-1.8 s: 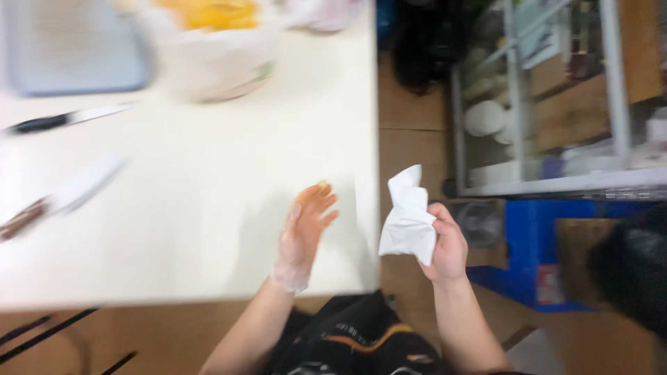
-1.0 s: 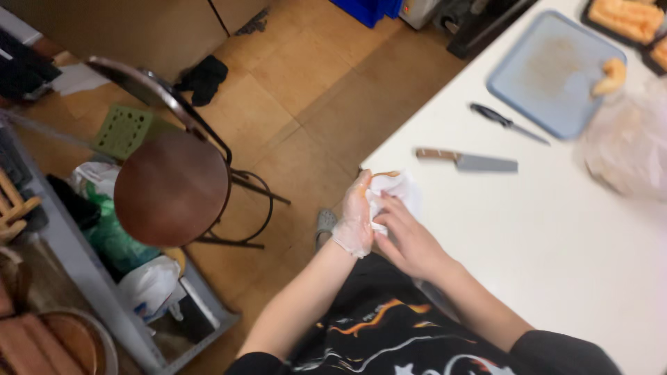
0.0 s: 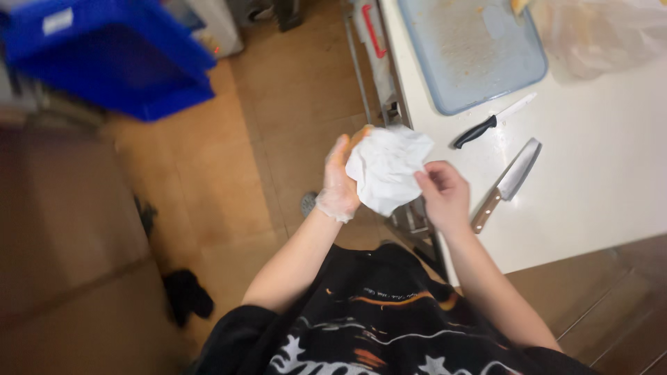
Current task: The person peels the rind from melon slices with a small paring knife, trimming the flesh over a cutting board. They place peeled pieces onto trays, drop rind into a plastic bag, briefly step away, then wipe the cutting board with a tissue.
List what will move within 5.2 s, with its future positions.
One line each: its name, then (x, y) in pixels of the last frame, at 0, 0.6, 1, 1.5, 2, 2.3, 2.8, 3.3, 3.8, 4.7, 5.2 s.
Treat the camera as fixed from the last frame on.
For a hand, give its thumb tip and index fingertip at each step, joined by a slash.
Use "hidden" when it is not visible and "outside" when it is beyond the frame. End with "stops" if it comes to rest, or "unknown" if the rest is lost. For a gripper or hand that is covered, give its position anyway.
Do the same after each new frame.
white paper tissue: (388, 169) (431, 112) (459, 35) (450, 6) (449, 5) (447, 11) (447, 14) (450, 13) outside outside outside
left hand: (343, 137)/(375, 132) (432, 79)/(454, 94) outside/(457, 17) (456, 25)/(485, 11) (456, 28)/(488, 16) (424, 30)/(463, 22) outside (446, 7)/(446, 3) outside (480, 11)/(487, 11) outside
right hand: (419, 176)/(422, 174) (439, 105)/(448, 100) (468, 72)/(489, 63) (455, 86)/(463, 94) (439, 70)/(444, 78) (443, 56)/(450, 63) (442, 56)/(448, 64) (446, 64)/(452, 72) (447, 75)/(453, 84) (440, 76)/(444, 86) (440, 73)/(444, 83)

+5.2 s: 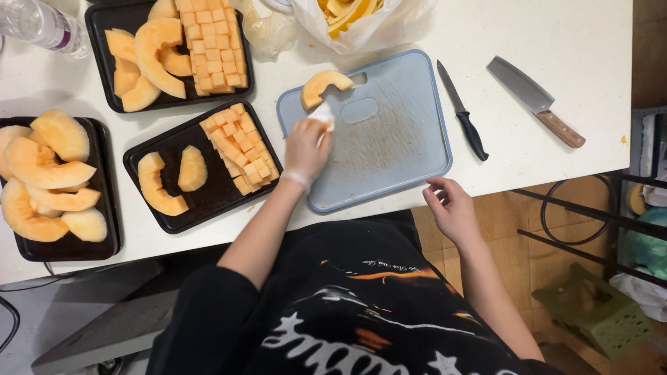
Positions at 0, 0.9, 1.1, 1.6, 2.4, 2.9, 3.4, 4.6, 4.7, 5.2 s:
white paper tissue: (322, 117) (362, 127) (364, 128) (388, 123) (413, 132) (433, 140) (378, 138) (332, 181) (337, 187) (339, 198)
left hand: (330, 137)/(328, 132) (372, 147)/(376, 140) (372, 153)/(379, 144) (388, 130)/(390, 120) (415, 143)/(421, 131) (432, 144)/(434, 132) (379, 141)/(379, 131) (335, 187)/(329, 178) (341, 193)/(336, 184) (331, 201)/(340, 202)
right hand: (425, 191)/(428, 181) (424, 199)/(427, 189) (433, 199)/(435, 189) (470, 179)/(469, 168) (498, 167)/(496, 157) (507, 171)/(503, 160) (506, 171)/(502, 161) (490, 169)/(486, 158) (487, 168)/(482, 157) (481, 170)/(476, 159)

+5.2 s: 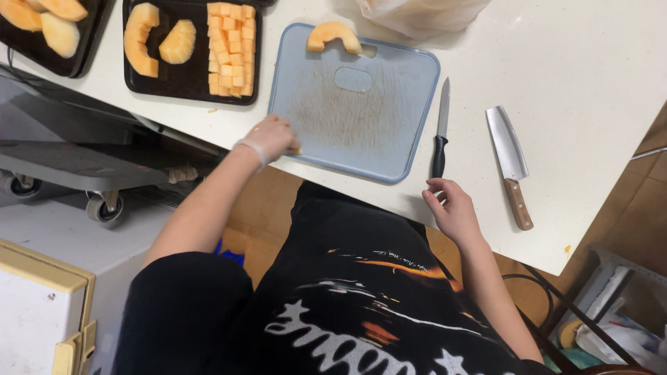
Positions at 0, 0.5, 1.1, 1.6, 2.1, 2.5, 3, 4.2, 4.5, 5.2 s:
white paper tissue: (294, 149) (314, 129) (342, 101) (358, 92) (340, 85) (368, 95) (343, 103) (395, 169) (382, 135) (398, 64)
left hand: (285, 146)/(293, 153) (265, 123)/(262, 122) (343, 92)/(344, 73) (357, 78)/(363, 68) (340, 77)/(342, 67) (369, 92)/(375, 87) (348, 87)/(347, 78) (396, 162)/(395, 160) (356, 145)/(360, 140) (289, 110)/(299, 108)
right hand: (425, 194)/(428, 183) (421, 194)/(425, 184) (425, 194)/(429, 184) (431, 196)/(435, 187) (430, 193)/(435, 184) (429, 199)/(433, 189) (435, 201)/(439, 191) (392, 181)/(402, 148) (383, 133)/(393, 116) (386, 58)/(394, 67)

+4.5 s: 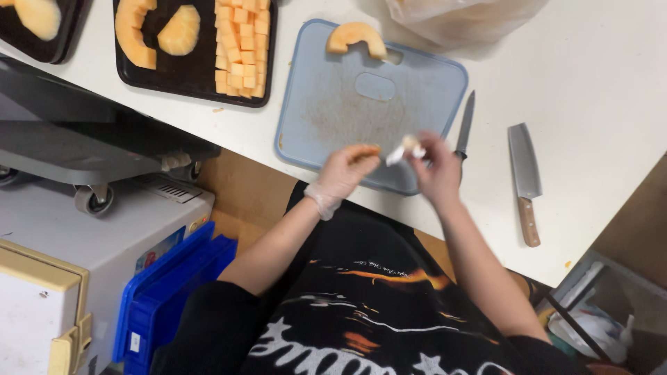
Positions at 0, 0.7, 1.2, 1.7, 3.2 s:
white paper tissue: (404, 151) (427, 77) (402, 90) (390, 88) (406, 164)
left hand: (376, 161)/(379, 154) (306, 120)/(315, 115) (295, 101)/(305, 99) (305, 99)/(315, 97) (393, 95)/(392, 96)
right hand: (405, 150)/(417, 132) (415, 69)/(422, 80) (400, 91)/(411, 94) (390, 89)/(399, 88) (404, 154)/(408, 154)

